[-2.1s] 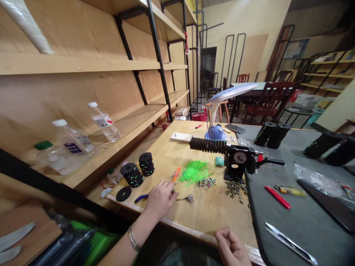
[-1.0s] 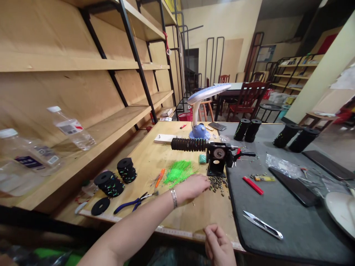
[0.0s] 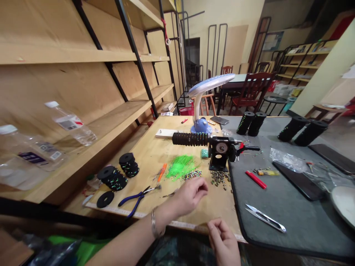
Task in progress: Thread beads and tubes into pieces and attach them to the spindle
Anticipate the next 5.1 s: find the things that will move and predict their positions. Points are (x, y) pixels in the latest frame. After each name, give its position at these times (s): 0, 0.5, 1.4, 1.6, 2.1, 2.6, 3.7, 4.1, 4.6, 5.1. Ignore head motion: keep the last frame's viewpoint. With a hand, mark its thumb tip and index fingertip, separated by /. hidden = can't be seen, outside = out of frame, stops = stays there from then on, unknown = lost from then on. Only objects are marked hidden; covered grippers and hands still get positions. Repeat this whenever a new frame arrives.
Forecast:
tiny dark metal tube: (207, 193) (190, 226) stops
left hand: (205, 192)/(207, 194) (191, 225)/(185, 218) (188, 225)/(185, 216) (188, 225)/(185, 215) (186, 225)/(184, 215) stops
right hand: (208, 222)/(208, 231) (191, 229)/(193, 244) (187, 228)/(191, 241) (188, 228)/(191, 241) (188, 228)/(191, 241) (189, 228)/(191, 241) (188, 228)/(190, 242) (188, 227)/(191, 240) (189, 225)/(191, 239) (188, 224)/(191, 237)

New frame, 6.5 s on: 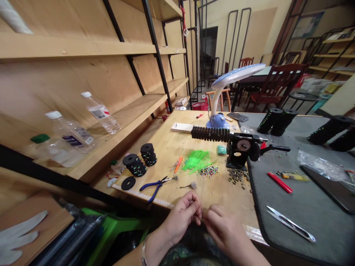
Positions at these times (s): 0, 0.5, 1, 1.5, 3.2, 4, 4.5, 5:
grey bead bunch on a white stem: (175, 178) (175, 178) (175, 178) (175, 178) (175, 179) (195, 220) (198, 223) (198, 223)
left hand: (202, 200)/(197, 207) (187, 224)/(180, 231) (192, 226)/(188, 239) (196, 240)/(200, 251) (170, 179)/(177, 175) (202, 223)/(199, 224) (207, 225)/(200, 229) (207, 224)/(202, 229)
right hand: (208, 218)/(206, 225) (211, 195)/(206, 197) (217, 197)/(208, 192) (212, 236)/(205, 215) (210, 218)/(210, 228) (207, 220)/(207, 229) stops

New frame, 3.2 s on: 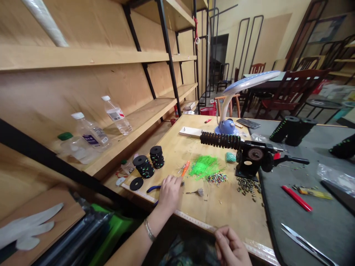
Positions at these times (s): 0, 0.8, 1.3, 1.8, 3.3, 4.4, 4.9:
grey bead bunch on a white stem: (182, 184) (202, 229) (205, 233) (206, 232) (203, 231) (204, 237) (202, 238)
left hand: (177, 184)/(184, 180) (209, 234)/(205, 235) (214, 237)/(207, 240) (214, 236)/(209, 241) (212, 236)/(206, 240) (210, 243)/(208, 246) (209, 244)/(210, 248)
right hand: (218, 230)/(217, 241) (215, 231)/(214, 242) (210, 233)/(210, 242) (212, 233)/(212, 243) (208, 238)/(213, 250) (216, 229)/(216, 239) (215, 233)/(215, 244)

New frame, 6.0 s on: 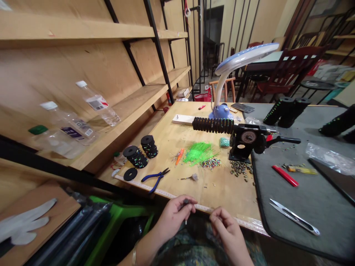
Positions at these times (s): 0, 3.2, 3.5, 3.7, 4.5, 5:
grey bead bunch on a white stem: (186, 203) (179, 175) stops
small orange bead bunch on wire: (177, 156) (171, 150) (186, 187) (196, 207) (204, 216) (203, 219)
left hand: (194, 204)/(196, 204) (171, 155)/(174, 150) (191, 189)/(188, 186) (205, 209)/(196, 209) (211, 219)/(200, 225) (214, 224)/(202, 228)

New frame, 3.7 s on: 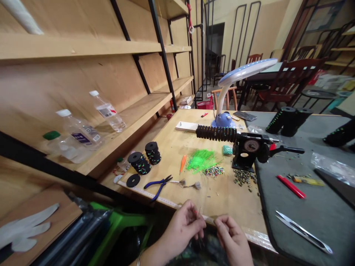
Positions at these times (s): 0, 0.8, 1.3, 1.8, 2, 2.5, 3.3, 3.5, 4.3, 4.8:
small orange bead bunch on wire: (200, 217) (207, 227) (206, 231) (207, 232) (207, 232) (203, 231) (201, 230) (202, 230) (203, 231) (206, 235)
left hand: (208, 220)/(199, 219) (215, 231)/(203, 237) (218, 237)/(205, 241) (213, 231)/(208, 236) (211, 229)/(207, 235) (208, 225)/(203, 233) (207, 225)/(203, 233) (207, 228)/(203, 235) (207, 229)/(205, 235) (207, 235)/(208, 241)
right hand: (216, 219)/(216, 227) (214, 223)/(212, 232) (210, 228)/(210, 237) (211, 229)/(211, 238) (211, 228)/(211, 237) (211, 231)/(213, 243) (214, 229)/(215, 241) (210, 233)/(214, 246) (208, 233)/(213, 246) (211, 229)/(211, 238)

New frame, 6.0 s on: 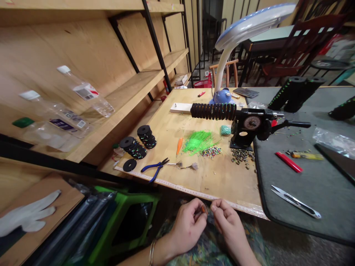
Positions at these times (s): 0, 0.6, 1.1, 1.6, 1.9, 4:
small orange bead bunch on wire: (203, 211) (203, 211) (199, 197) (193, 191) (205, 201) hidden
left hand: (205, 213)/(205, 218) (208, 214)/(209, 219) (201, 200)/(204, 202) (194, 188)/(198, 188) (211, 204)/(207, 203) (172, 149)/(172, 146)
right hand: (213, 203)/(213, 211) (211, 205)/(211, 212) (207, 214)/(210, 223) (213, 207)/(216, 216) (212, 208)/(213, 217) (223, 198)/(221, 203)

